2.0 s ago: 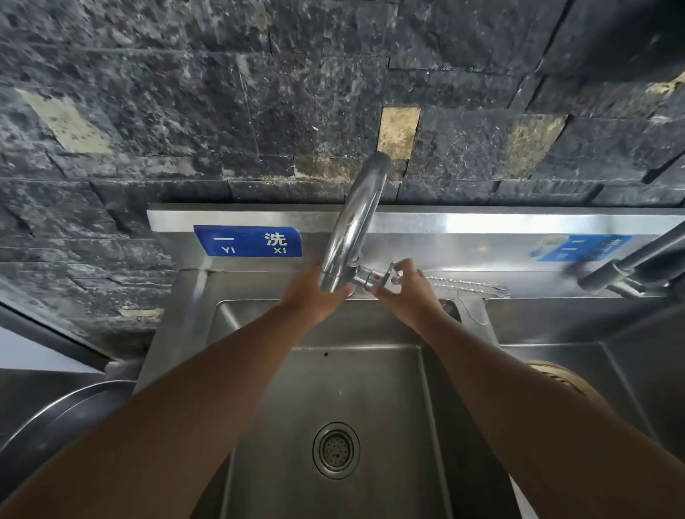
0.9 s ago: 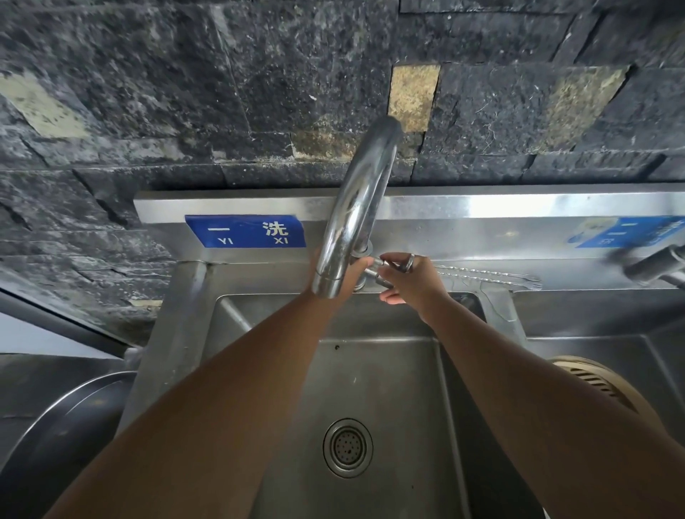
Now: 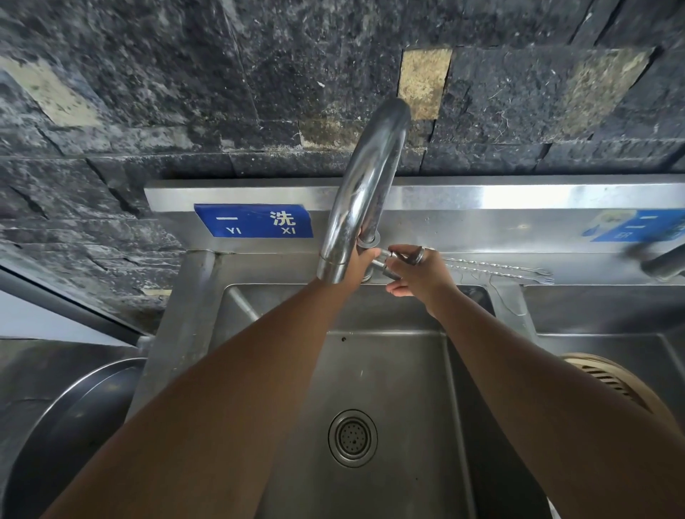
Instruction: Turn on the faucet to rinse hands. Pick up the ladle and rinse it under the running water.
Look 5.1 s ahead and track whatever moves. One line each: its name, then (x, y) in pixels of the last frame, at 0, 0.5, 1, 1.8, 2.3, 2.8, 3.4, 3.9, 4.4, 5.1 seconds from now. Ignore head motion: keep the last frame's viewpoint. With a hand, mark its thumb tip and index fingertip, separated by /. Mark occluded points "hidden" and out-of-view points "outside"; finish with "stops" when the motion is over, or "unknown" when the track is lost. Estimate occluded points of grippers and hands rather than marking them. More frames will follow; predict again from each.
twisted metal bar spoon with fork end: (497, 273) (497, 273) (497, 273) (497, 273) (497, 273) (497, 273) (488, 272) (500, 280) (471, 350) (313, 422)
left hand: (376, 245)/(374, 234) (376, 247)/(378, 241) (373, 251)/(368, 235) (371, 336)/(365, 327) (450, 311)/(444, 302) (430, 317)/(425, 273) (414, 306)/(422, 272) (410, 306)/(422, 277) (420, 332)/(407, 310) (327, 387)/(327, 366)
right hand: (388, 260)/(388, 250) (388, 260)/(388, 250) (386, 267)/(394, 258) (419, 344)/(417, 334) (504, 310)/(495, 307) (500, 275)/(493, 269) (492, 272)/(487, 271) (501, 276)/(494, 274) (475, 352)/(473, 349) (337, 408)/(332, 410)

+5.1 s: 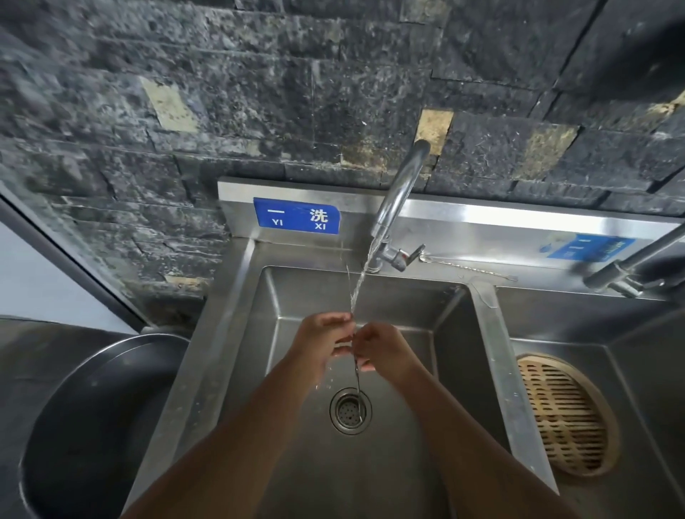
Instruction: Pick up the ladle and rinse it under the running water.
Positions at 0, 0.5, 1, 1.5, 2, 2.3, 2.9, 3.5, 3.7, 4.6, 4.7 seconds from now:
twisted metal bar spoon with fork end: (353, 337) (344, 334) (328, 355) (314, 359) (309, 381) (320, 374) (308, 382) (313, 377) (314, 376) (377, 302) (380, 306)
left hand: (355, 329)/(353, 319) (348, 332)/(349, 321) (336, 351)/(339, 350) (315, 358)/(320, 358) (314, 377)/(318, 376) (320, 382)/(320, 379) (302, 397)/(304, 394) (309, 390)/(310, 390) (310, 389)/(311, 389) (343, 319)/(340, 323) (335, 322)/(337, 323)
right hand: (358, 349)/(356, 348) (348, 349)/(352, 347) (335, 333)/(335, 336) (349, 309)/(347, 316) (325, 349)/(323, 355) (344, 331)/(341, 339) (338, 338)/(329, 346) (345, 324)/(339, 331) (341, 327)/(336, 335) (397, 290)/(393, 294) (401, 295)/(395, 299)

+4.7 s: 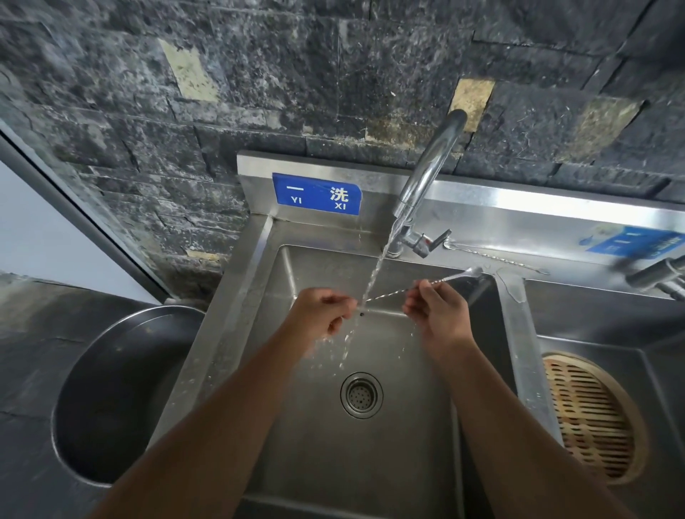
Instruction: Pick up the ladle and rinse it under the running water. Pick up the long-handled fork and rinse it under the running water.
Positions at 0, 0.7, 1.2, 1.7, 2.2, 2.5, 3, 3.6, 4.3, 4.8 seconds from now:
twisted metal bar spoon with fork end: (398, 292) (405, 311) (359, 324) (374, 336) (380, 329) (400, 358) (412, 401) (411, 414) stops
left hand: (350, 305)/(351, 307) (345, 319)/(349, 322) (360, 340)/(359, 340) (378, 336)/(372, 348) (364, 292)/(364, 293) (355, 281)/(364, 250) (355, 285)/(366, 252) (350, 288)/(365, 254) (354, 286)/(366, 250) (363, 283)/(367, 248)
right hand: (421, 282)/(415, 286) (425, 305)/(416, 306) (361, 308)/(357, 320) (379, 321)/(379, 330) (390, 315)/(389, 323) (409, 343)/(401, 346) (418, 383)/(415, 385) (421, 388)/(417, 390) (420, 379)/(420, 381) (477, 273)/(470, 275)

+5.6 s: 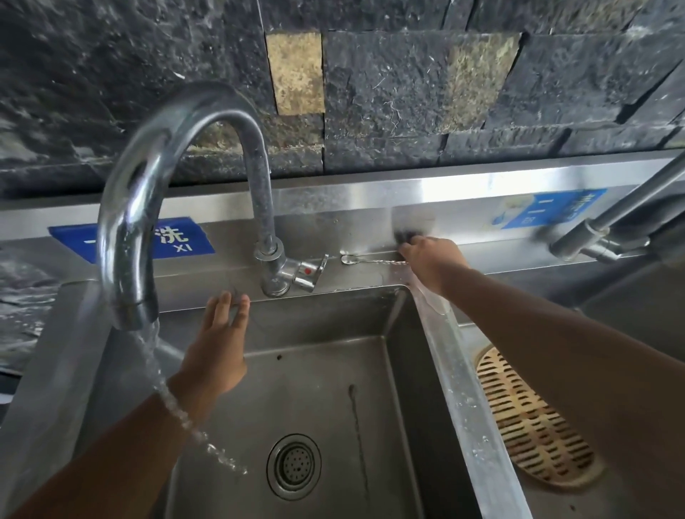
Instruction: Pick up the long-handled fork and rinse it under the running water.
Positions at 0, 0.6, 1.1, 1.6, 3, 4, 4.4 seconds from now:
twisted metal bar spoon with fork end: (400, 262) (399, 300) (268, 393) (186, 452) outside (206, 443) (186, 393)
left hand: (232, 351)/(240, 290) (234, 343)/(239, 297) (235, 446)/(241, 443) outside outside (207, 480)/(217, 490) (189, 414)/(208, 428)
right hand: (417, 256)/(407, 251) (413, 306)/(409, 305) (269, 403)/(269, 407) (195, 442)/(189, 440) (209, 447)/(203, 461) (210, 412)/(187, 437) (188, 381)/(161, 404)

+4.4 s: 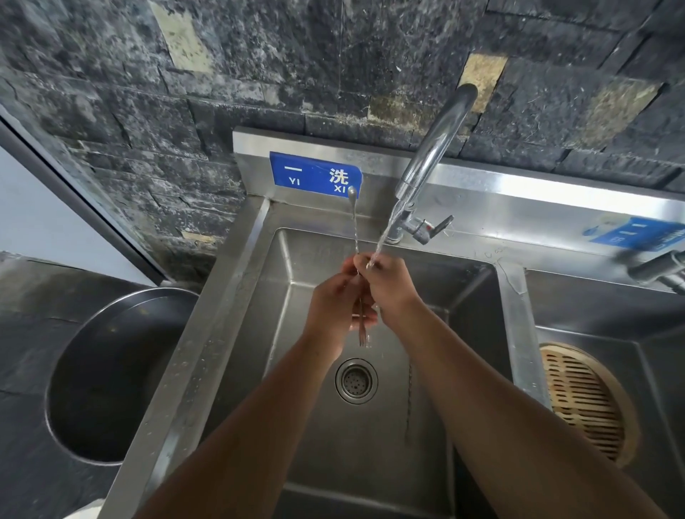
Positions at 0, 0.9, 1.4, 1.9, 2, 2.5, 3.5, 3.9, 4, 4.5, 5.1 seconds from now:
twisted metal bar spoon with fork end: (359, 270) (361, 260) (361, 275) (362, 296) (361, 306) (351, 364) (350, 365) (357, 340) (364, 344) (413, 389) (410, 383)
left hand: (361, 281)/(372, 291) (366, 275)/(379, 276) (366, 325)/(374, 325) (363, 295)/(375, 305) (365, 312)/(375, 319) (355, 371)/(361, 379) (353, 368)/(364, 369) (361, 341)/(366, 341) (365, 347)/(368, 346) (403, 410)/(406, 408) (414, 392)/(409, 395)
right hand: (358, 264)/(346, 270) (361, 251)/(348, 258) (361, 255)/(348, 261) (363, 283)/(354, 283) (363, 293)/(356, 289) (352, 315)/(347, 318) (348, 338)/(346, 343) (357, 312)/(357, 313) (363, 316)/(364, 317) (411, 378)/(411, 376) (416, 367)/(416, 367)

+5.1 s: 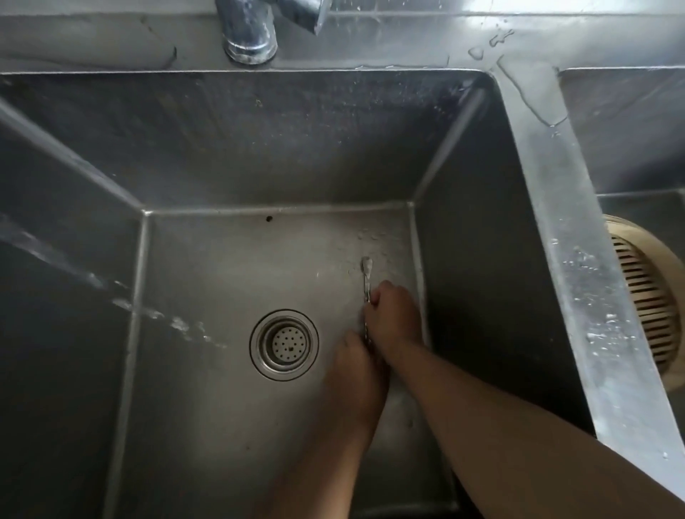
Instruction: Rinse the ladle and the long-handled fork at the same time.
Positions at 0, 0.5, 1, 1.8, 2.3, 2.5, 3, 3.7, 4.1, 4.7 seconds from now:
twisted metal bar spoon with fork end: (368, 332) (361, 336) (172, 386) hidden hidden hidden hidden hidden hidden hidden
twisted metal bar spoon with fork end: (367, 330) (364, 332) (302, 328) (47, 397) (73, 427) (62, 437) (38, 419) (40, 430) (48, 430) (2, 295)
left hand: (374, 344)/(367, 350) (365, 348)/(364, 347) (284, 362)/(290, 351) (36, 470)/(45, 447) (61, 497)/(92, 454) (73, 502)/(96, 475) (58, 473)/(62, 436) (60, 494)/(60, 497) (68, 492)/(69, 473) (6, 372)/(27, 340)
right hand: (373, 302)/(374, 301) (366, 314)/(368, 319) (308, 310)/(299, 300) (45, 198)/(48, 214) (86, 180)/(28, 201) (7, 190)/outside outside outside outside outside

